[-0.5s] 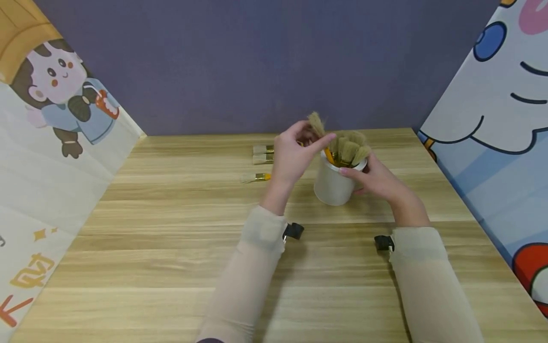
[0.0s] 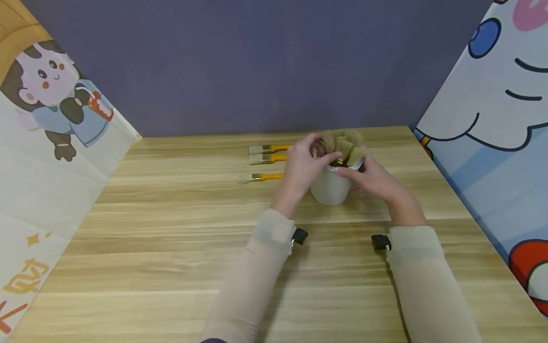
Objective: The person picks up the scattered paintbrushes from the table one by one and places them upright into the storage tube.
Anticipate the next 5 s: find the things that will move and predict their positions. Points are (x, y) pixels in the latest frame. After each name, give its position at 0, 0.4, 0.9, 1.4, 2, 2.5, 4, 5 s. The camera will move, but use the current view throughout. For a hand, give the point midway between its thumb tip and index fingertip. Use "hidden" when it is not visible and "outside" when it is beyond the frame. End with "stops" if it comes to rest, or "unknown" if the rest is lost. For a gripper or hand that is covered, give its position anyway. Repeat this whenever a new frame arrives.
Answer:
narrow yellow-handled paintbrush: (267, 176) (267, 176) (267, 176) (267, 176) (267, 176) (267, 176) (266, 177) (258, 158)
left hand: (338, 145) (338, 145) (337, 143) (301, 132) (259, 165) (258, 176) (257, 178) (252, 152)

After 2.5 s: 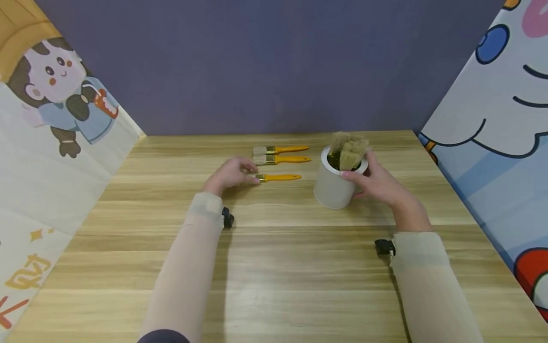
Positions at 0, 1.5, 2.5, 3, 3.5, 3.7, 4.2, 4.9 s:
narrow yellow-handled paintbrush: (271, 177) (270, 178) (263, 159) (308, 117) (335, 145) (337, 153) (337, 160) hidden
left hand: (261, 177) (260, 179) (257, 153) (308, 102) (344, 131) (346, 141) (348, 147) (336, 133)

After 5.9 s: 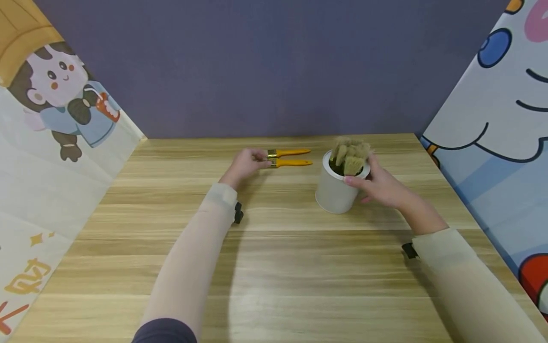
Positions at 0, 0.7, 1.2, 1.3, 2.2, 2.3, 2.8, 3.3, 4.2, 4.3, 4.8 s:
medium yellow-handled paintbrush: (283, 163) (285, 166) (283, 166) (283, 163) (305, 129) (315, 127) (332, 129) (336, 145) (342, 162) (343, 160) (348, 168)
left hand: (271, 159) (273, 170) (271, 168) (271, 163) (299, 109) (305, 105) (326, 107) (337, 126) (351, 145) (353, 140) (357, 150)

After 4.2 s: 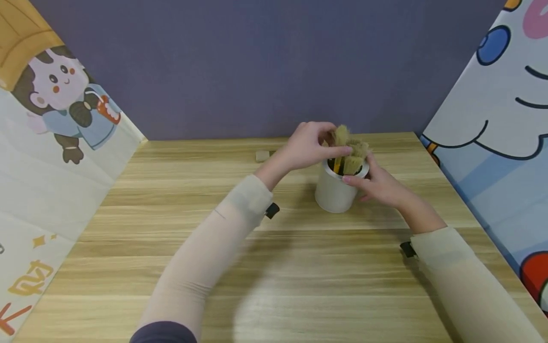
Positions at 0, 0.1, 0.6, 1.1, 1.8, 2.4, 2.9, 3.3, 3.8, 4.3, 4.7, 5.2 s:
medium yellow-handled paintbrush: (272, 155) (272, 155) (272, 155) (272, 155) (272, 155) (272, 155) (272, 155) (281, 158) (276, 160) (278, 160) (280, 173) (303, 117)
left hand: (350, 144) (353, 139) (356, 149) (353, 150) (340, 136) (284, 140) (269, 147) (273, 154) (273, 158) (273, 156) (275, 162) (298, 100)

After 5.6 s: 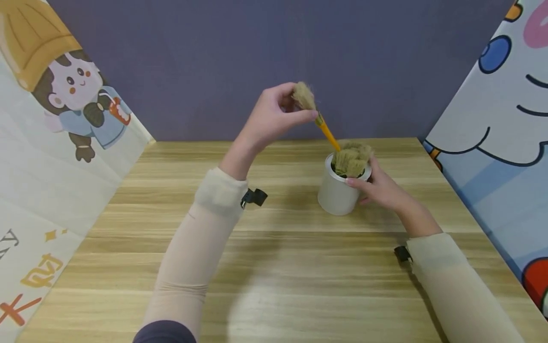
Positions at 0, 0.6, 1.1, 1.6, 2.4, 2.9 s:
medium yellow-handled paintbrush: (321, 123) (328, 145) (335, 158) stops
left hand: (316, 106) (332, 127) (346, 147) (340, 147) (345, 152) (345, 155)

